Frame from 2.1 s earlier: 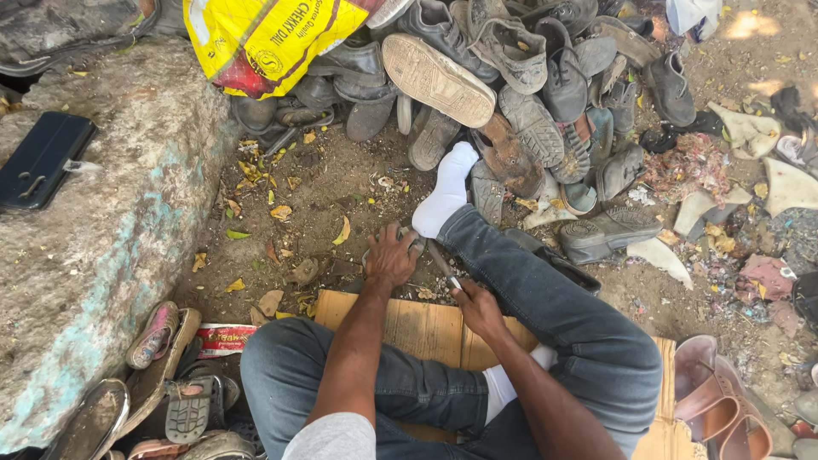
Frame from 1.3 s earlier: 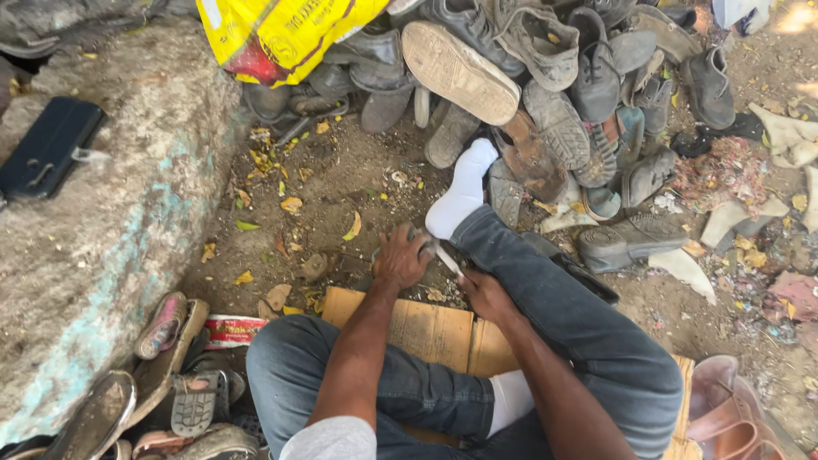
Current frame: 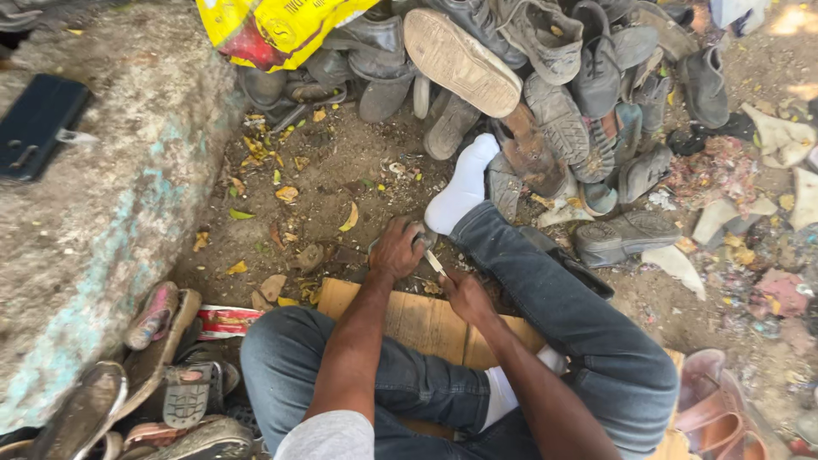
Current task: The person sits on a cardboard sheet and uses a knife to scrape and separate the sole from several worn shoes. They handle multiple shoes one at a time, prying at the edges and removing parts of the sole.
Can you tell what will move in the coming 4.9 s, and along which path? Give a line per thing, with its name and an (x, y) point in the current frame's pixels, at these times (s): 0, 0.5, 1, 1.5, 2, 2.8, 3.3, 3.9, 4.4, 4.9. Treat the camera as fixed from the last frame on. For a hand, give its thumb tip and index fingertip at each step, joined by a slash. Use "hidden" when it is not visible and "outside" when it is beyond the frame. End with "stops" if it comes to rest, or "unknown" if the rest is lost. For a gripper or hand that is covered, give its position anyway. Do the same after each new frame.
knife: (437, 266) (434, 273) (445, 274) (437, 259) (425, 230) (422, 238) (417, 257) (437, 260) (449, 256) (441, 250)
worn grey shoe with pale sole: (403, 245) (401, 245) (410, 247) (406, 244) (406, 243) (413, 233) (414, 239) (420, 230) (433, 233) (430, 244)
left hand: (422, 243)/(419, 230) (421, 241)/(418, 226) (430, 244)/(415, 232) (409, 225)/(403, 215) (409, 224)/(404, 217) (405, 221)/(400, 213) (399, 220)/(394, 212) (429, 234)/(409, 220) (426, 248)/(414, 233) (426, 241)/(424, 232)
right hand: (445, 281)/(445, 279) (440, 285)/(442, 278) (448, 292)/(451, 287) (442, 283)/(449, 261) (426, 243)/(429, 231) (422, 256)/(427, 265) (420, 271)/(422, 263) (444, 279)/(446, 273) (453, 281)/(455, 275) (433, 286)/(434, 282)

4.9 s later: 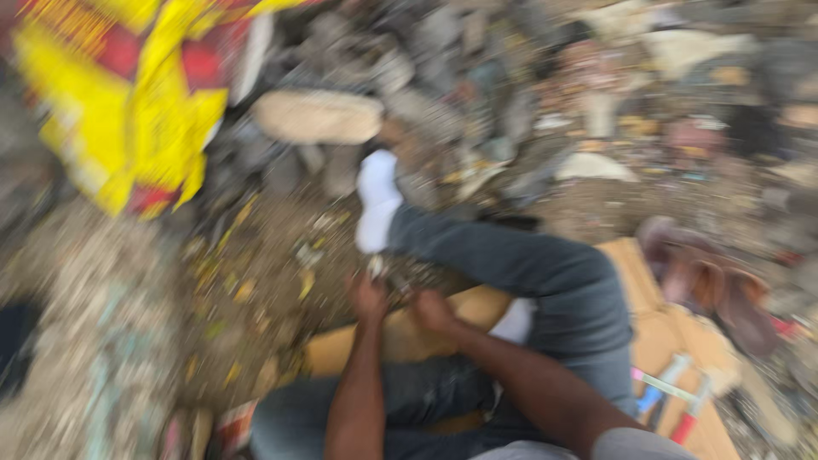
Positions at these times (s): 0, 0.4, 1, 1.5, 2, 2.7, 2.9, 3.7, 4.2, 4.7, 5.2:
knife: (392, 275) (385, 275) (389, 288) (390, 325) (382, 286) (385, 293) (371, 282) (398, 311) (408, 309) (423, 285) (421, 274)
worn grey shoe with pale sole: (383, 275) (371, 278) (368, 282) (374, 285) (374, 276) (368, 275) (366, 276) (372, 272) (372, 272) (386, 262) (292, 338)
left hand: (379, 273)/(374, 267) (377, 269)/(365, 278) (376, 270)/(371, 273) (345, 265)/(348, 265) (365, 279)/(349, 274) (362, 278)/(340, 271) (361, 279)/(340, 273) (334, 286)/(317, 285) (464, 274)/(456, 247) (401, 277)/(370, 280) (319, 371)/(316, 348)
right hand: (407, 308)/(407, 305) (393, 285)/(393, 272) (403, 310)/(404, 291) (399, 339)/(397, 318) (395, 299)/(391, 285) (401, 310)/(398, 293) (377, 293)/(375, 282) (406, 325)/(403, 310) (437, 336)/(433, 319) (435, 302)/(433, 284) (435, 300)/(434, 283)

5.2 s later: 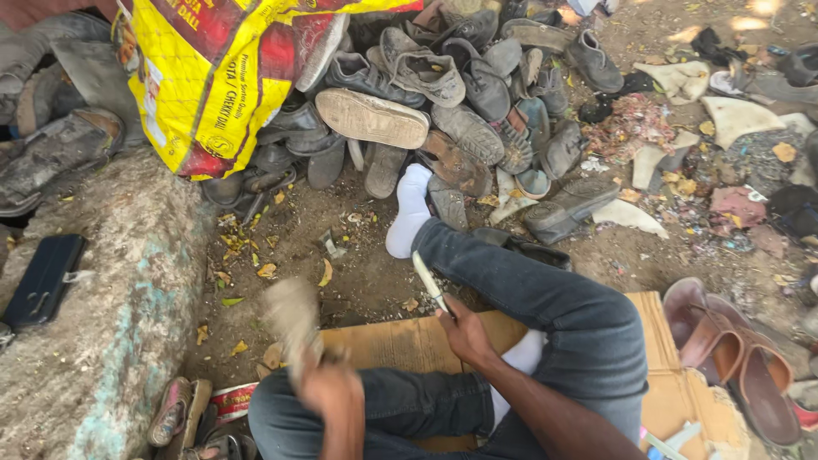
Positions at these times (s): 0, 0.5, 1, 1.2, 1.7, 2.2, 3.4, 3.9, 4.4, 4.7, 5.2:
knife: (431, 284) (468, 233) (428, 186) (434, 174) (464, 182) (392, 265) (401, 281) (400, 278) (391, 271) (376, 259) (375, 254)
worn grey shoe with pale sole: (294, 322) (226, 444) stops
dusty dark grey shoe: (449, 204) (449, 204) (449, 204) (440, 189) (451, 197) (351, 273) (367, 270) (373, 271) (375, 287) stops
brown leather shoe: (456, 164) (456, 164) (456, 164) (456, 164) (467, 126) stops
left hand: (314, 358)/(315, 335) (367, 287)/(357, 276) (378, 282)/(369, 274) (380, 280)/(373, 274) (377, 267)/(376, 268) (366, 290)/(332, 266) (385, 267)/(366, 247) (370, 265)/(365, 257) (347, 254)/(341, 249) (358, 244)/(348, 248) (361, 248)/(352, 251)
right hand: (439, 311)/(442, 295) (459, 272)/(467, 263) (427, 210)/(454, 201) (430, 204)/(459, 192) (455, 182)/(448, 179) (388, 291)/(394, 288) (408, 309)/(411, 304) (409, 307)/(412, 298) (411, 294)/(408, 275) (388, 273)/(384, 259) (384, 267)/(382, 253)

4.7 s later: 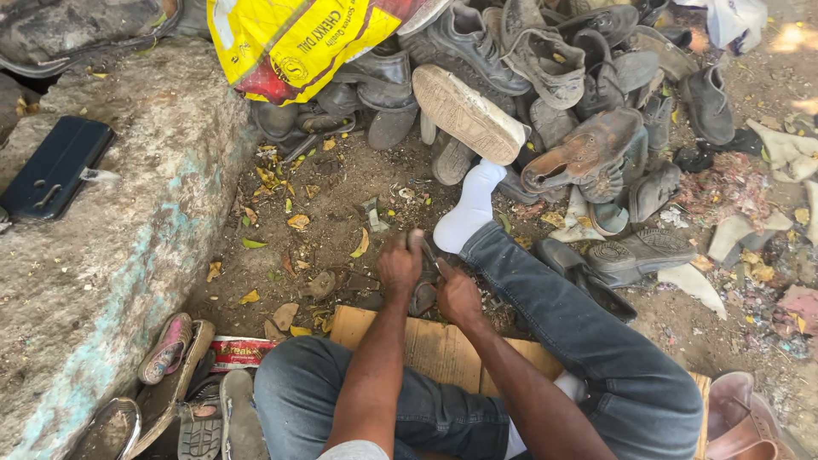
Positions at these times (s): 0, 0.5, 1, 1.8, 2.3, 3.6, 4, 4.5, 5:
knife: (432, 256) (431, 249) (424, 246) (433, 269) (431, 283) (452, 296) (444, 282) (445, 305) (437, 304)
left hand: (418, 234)/(403, 232) (417, 237)/(405, 236) (415, 236)/(404, 235) (404, 234)/(392, 236) (387, 226)/(386, 235) (432, 285)/(422, 257) (433, 285)/(420, 255) (424, 285)/(416, 255) (422, 278)/(417, 255)
right hand: (441, 275)/(439, 257) (436, 266)/(437, 249) (432, 271)/(433, 256) (446, 296)/(443, 277) (444, 309)/(443, 289) (460, 319)/(463, 300) (451, 299)/(451, 286) (458, 327)/(457, 310) (450, 335)/(449, 312)

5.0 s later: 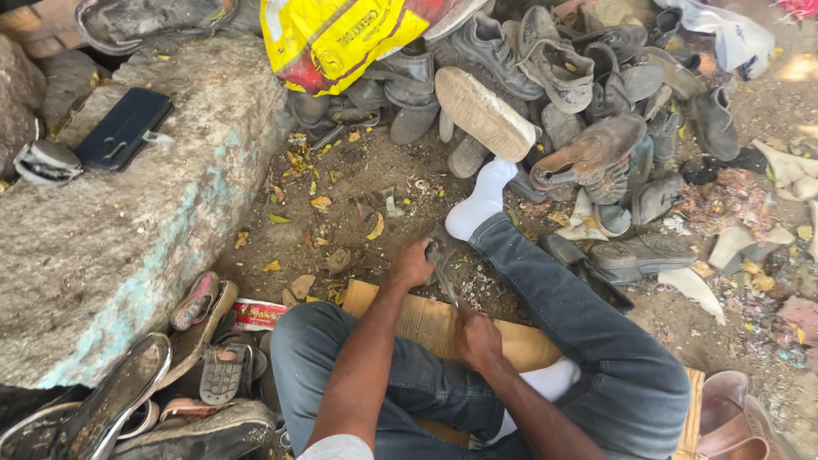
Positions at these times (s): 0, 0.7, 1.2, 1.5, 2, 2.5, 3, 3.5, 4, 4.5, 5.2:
knife: (447, 286) (443, 262) (425, 234) (435, 264) (448, 266) (513, 310) (499, 292) (601, 253) (611, 252) (506, 232) (494, 273)
dusty dark grey shoe: (437, 253) (432, 251) (428, 246) (432, 245) (439, 253) (473, 262) (441, 252) hidden hidden hidden hidden
black leather shoe: (585, 272) (585, 272) (585, 272) (585, 272) (585, 272) (585, 272) (585, 272) (585, 272) (580, 258) (480, 225) (431, 236)
left hand: (434, 261)/(430, 240) (409, 242)/(408, 232) (415, 242)/(418, 234) (418, 246)/(421, 240) (364, 205)/(363, 201) (499, 275)/(472, 248) (446, 276)/(425, 262) (383, 310)/(357, 289) (440, 261)/(426, 238) (451, 244)/(434, 223) (435, 245)/(424, 240)
right hand: (457, 316)/(458, 294) (454, 286)/(457, 268) (435, 259)/(437, 242) (448, 290)/(447, 272) (457, 298)/(460, 283) (518, 337)/(524, 320) (509, 322)/(511, 303) (581, 284)/(594, 287) (626, 273)/(628, 269) (496, 263)/(497, 268) (494, 299)/(485, 315)

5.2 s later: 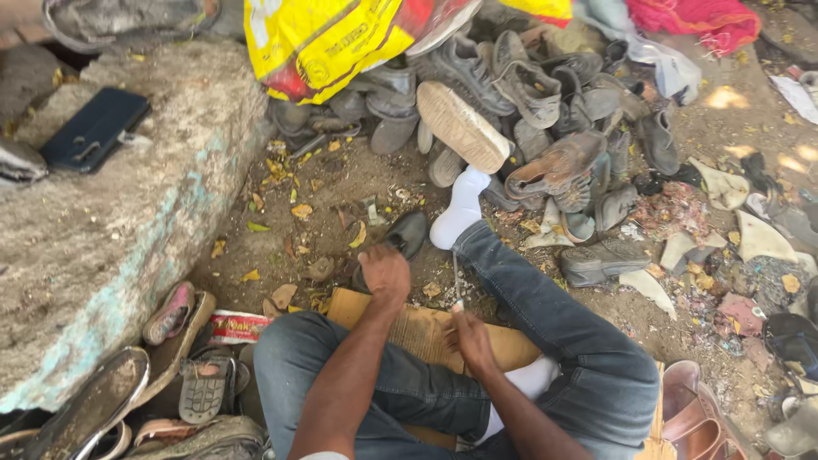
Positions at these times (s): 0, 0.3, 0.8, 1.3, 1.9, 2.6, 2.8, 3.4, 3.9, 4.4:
knife: (456, 284) (449, 286) (443, 292) (430, 266) (434, 279) (433, 288) (427, 278) (419, 294) (415, 293) (409, 293)
black leather shoe: (394, 249) (393, 252) (399, 260) (400, 261) (403, 262) (400, 260) (405, 259) stops
left hand: (399, 257)/(388, 253) (406, 267)/(407, 267) (408, 276)/(408, 270) (407, 280)/(404, 274) (407, 279)/(404, 274) (405, 282)/(405, 274) (407, 274)/(399, 267) stops
right hand: (457, 309)/(448, 325) (445, 317)/(445, 324) (452, 315)/(454, 309) (443, 283)/(443, 280) (449, 301)/(451, 299) (446, 311)/(450, 299) (437, 298)/(439, 292) (424, 309)/(419, 310) (421, 307)/(417, 313) (408, 307)/(406, 313)

